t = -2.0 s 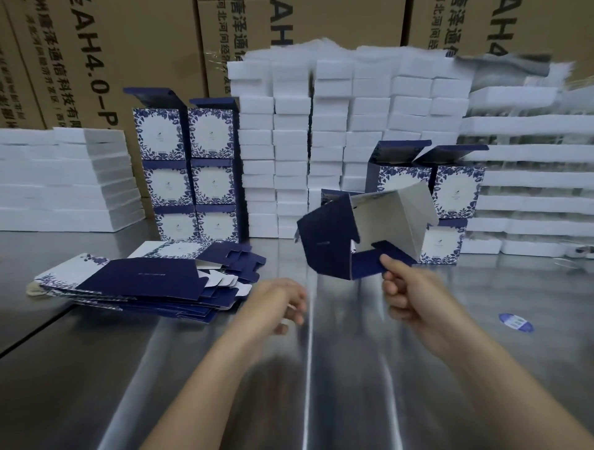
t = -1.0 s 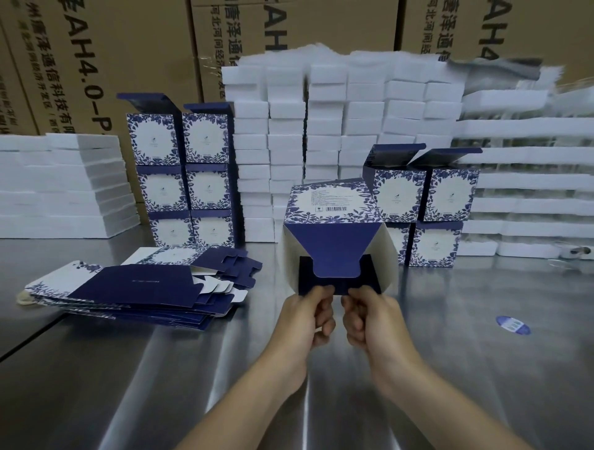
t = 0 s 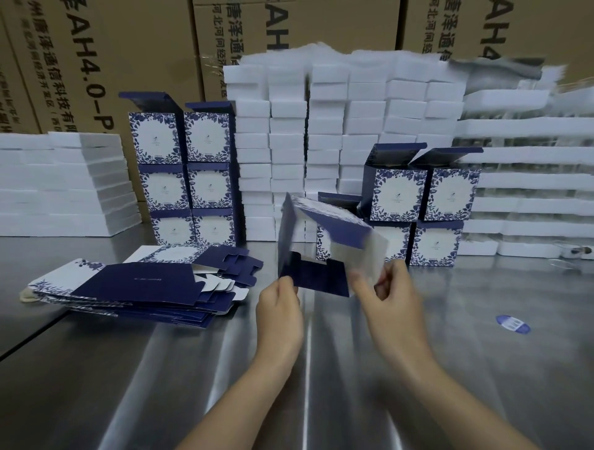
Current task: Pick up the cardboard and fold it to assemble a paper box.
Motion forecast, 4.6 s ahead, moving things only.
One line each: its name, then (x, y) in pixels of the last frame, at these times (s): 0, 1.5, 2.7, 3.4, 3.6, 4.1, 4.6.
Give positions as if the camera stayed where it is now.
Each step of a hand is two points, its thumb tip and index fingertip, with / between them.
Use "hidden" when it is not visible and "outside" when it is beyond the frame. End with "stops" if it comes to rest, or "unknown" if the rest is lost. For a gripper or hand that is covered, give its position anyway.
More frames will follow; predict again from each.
navy and white floral paper box: (327, 246) (350, 227) (345, 236) (343, 248) (341, 271) (345, 294) (295, 227)
left hand: (289, 284)/(290, 303) (340, 291)/(334, 315) (320, 287)/(315, 308) (320, 307)/(322, 286) (269, 274)/(275, 257) (315, 274)/(316, 268) (280, 267)/(280, 268)
right hand: (354, 270)/(377, 287) (367, 262)/(369, 296) (360, 283)/(373, 297) (389, 253)/(381, 288) (385, 257)/(387, 293) (364, 268)/(396, 295) (334, 286)/(349, 276)

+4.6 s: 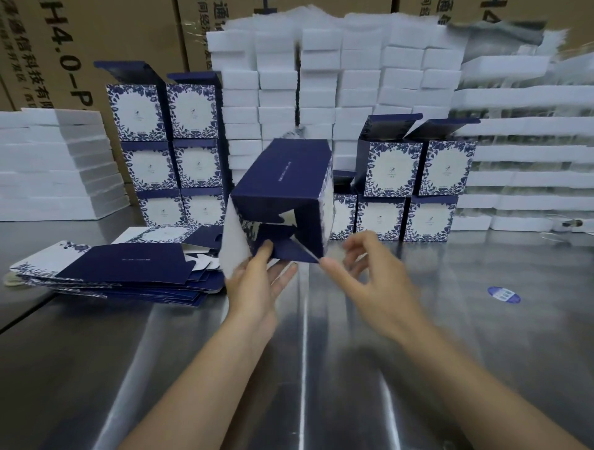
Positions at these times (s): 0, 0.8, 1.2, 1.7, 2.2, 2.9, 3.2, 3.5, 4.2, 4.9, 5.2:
navy and white floral paper box: (286, 202) (320, 199) (321, 203) (330, 215) (335, 214) (331, 265) (327, 270) (330, 272) (331, 266) (322, 219) (337, 220)
left hand: (271, 243)/(272, 245) (294, 247)/(296, 263) (328, 256)/(332, 287) (307, 265)/(308, 283) (303, 283)/(303, 251) (301, 265)/(304, 255) (308, 249)/(294, 256) (311, 257)/(293, 261) (306, 307)/(310, 258) (311, 243)/(290, 232) (318, 251)/(295, 228)
right hand: (326, 259)/(342, 250) (341, 253)/(340, 269) (332, 263)/(329, 282) (330, 265)/(339, 283) (368, 246)/(373, 265) (355, 253)/(380, 275) (346, 260)/(375, 282) (357, 266)/(380, 283) (354, 310)/(360, 290) (340, 249)/(355, 235) (347, 237)/(364, 234)

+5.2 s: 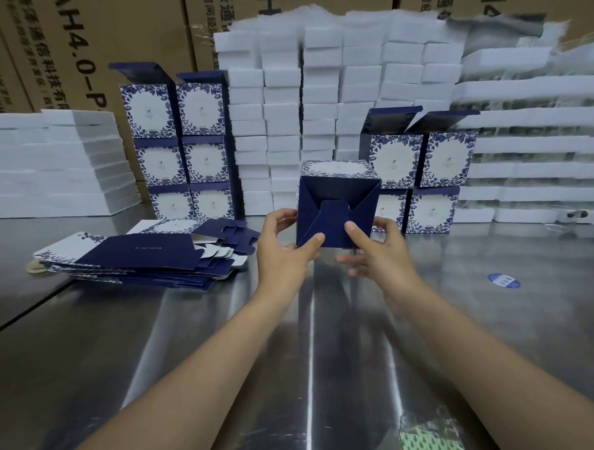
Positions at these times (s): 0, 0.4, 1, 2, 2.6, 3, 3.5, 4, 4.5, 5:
navy and white floral paper box: (338, 206) (338, 195) (331, 195) (342, 204) (336, 209) (338, 209) (342, 211) (334, 224) (326, 232) (334, 254)
left hand: (320, 236)/(297, 214) (319, 229)/(316, 236) (320, 233)/(325, 251) (330, 250)/(327, 272) (318, 250)/(315, 267) (310, 249)/(309, 264) (306, 249)/(303, 261) (305, 234)/(300, 218) (308, 226)/(301, 234) (311, 227)/(305, 243)
right hand: (347, 223)/(364, 221) (354, 223)/(368, 214) (339, 240)/(336, 252) (341, 252)/(341, 265) (350, 255)/(351, 264) (354, 257)/(351, 263) (348, 244)/(357, 230) (355, 245)/(348, 245) (345, 237)/(350, 235) (348, 231)/(359, 249)

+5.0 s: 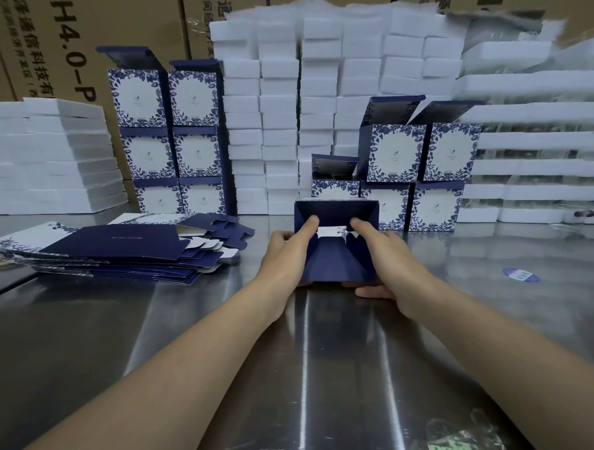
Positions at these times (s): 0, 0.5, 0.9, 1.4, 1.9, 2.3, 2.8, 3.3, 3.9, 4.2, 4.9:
navy and white floral paper box: (336, 241) (327, 239) (330, 237) (328, 237) (330, 223) (310, 220) (325, 216) (328, 211) (357, 216) (385, 231) (382, 214)
left hand: (310, 210)/(303, 230) (308, 222)/(296, 230) (309, 221)/(298, 219) (315, 223)/(302, 221) (293, 236)/(305, 208) (249, 166)/(275, 179) (292, 181)/(292, 193) (259, 208)/(268, 213) (309, 208)/(315, 216) (335, 208)/(340, 219) (328, 198)/(337, 201)
right hand: (351, 215)/(363, 237) (342, 228)/(356, 247) (341, 231)/(351, 243) (345, 220)/(353, 244) (380, 184)/(347, 216) (360, 220)/(341, 221) (377, 188)/(360, 215) (384, 203)/(389, 197) (379, 217)/(392, 220) (375, 234)/(372, 236) (362, 191)/(352, 185)

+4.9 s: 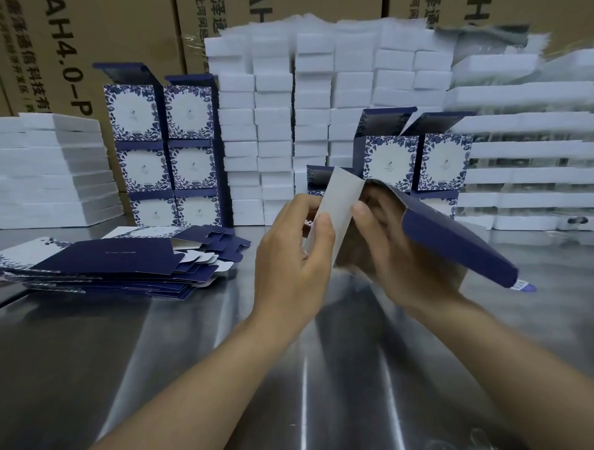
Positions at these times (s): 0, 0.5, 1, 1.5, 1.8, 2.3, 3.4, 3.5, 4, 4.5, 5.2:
navy and white floral paper box: (376, 227) (355, 236) (362, 235) (362, 244) (339, 254) (279, 194) (326, 194) (336, 194) (317, 200) (316, 201) (296, 208)
left hand: (321, 212)/(330, 215) (340, 221)/(343, 221) (352, 233)/(326, 193) (333, 229)/(320, 212) (290, 233)/(300, 235) (283, 231)/(298, 235) (310, 227)/(335, 263) (311, 227)/(329, 267) (297, 234)/(334, 249) (288, 239)/(317, 242) (273, 240)/(305, 244)
right hand: (355, 205)/(345, 198) (337, 199)/(317, 214) (353, 204)/(341, 198) (354, 239)/(361, 242) (351, 243)/(367, 250) (304, 247)/(320, 289) (329, 239)/(333, 259) (319, 241)/(323, 261) (325, 245)/(333, 263) (347, 244)/(344, 260) (314, 250)/(318, 260)

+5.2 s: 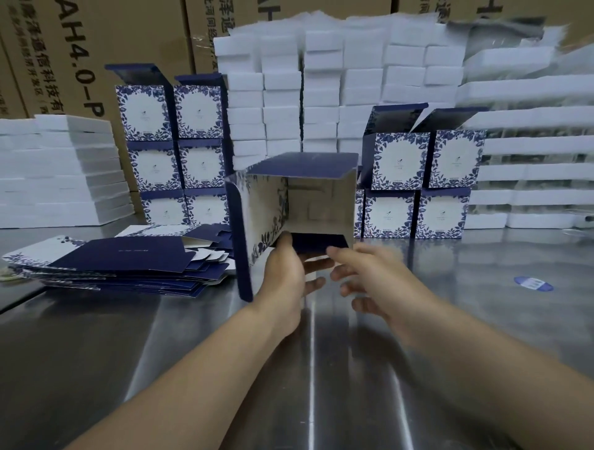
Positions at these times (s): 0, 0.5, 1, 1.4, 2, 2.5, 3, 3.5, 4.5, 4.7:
navy and white floral paper box: (306, 206) (334, 237) (336, 233) (363, 203) (374, 192) (351, 186) (355, 183) (354, 183) (344, 176) (344, 186)
left hand: (283, 238)/(315, 242) (314, 262)/(316, 274) (315, 216)/(323, 233) (328, 206)/(281, 176) (330, 242)/(341, 266) (321, 243)/(329, 257) (332, 239)/(335, 258) (332, 232)/(327, 258) (328, 229)/(344, 261) (312, 225)/(316, 250)
right hand: (325, 248)/(329, 258) (368, 201)/(361, 178) (345, 237)/(377, 232) (361, 238)/(367, 255) (348, 225)/(350, 252) (379, 224)/(376, 240) (380, 222)/(380, 240) (358, 230)/(358, 248) (347, 251)/(339, 279) (353, 259)/(352, 251)

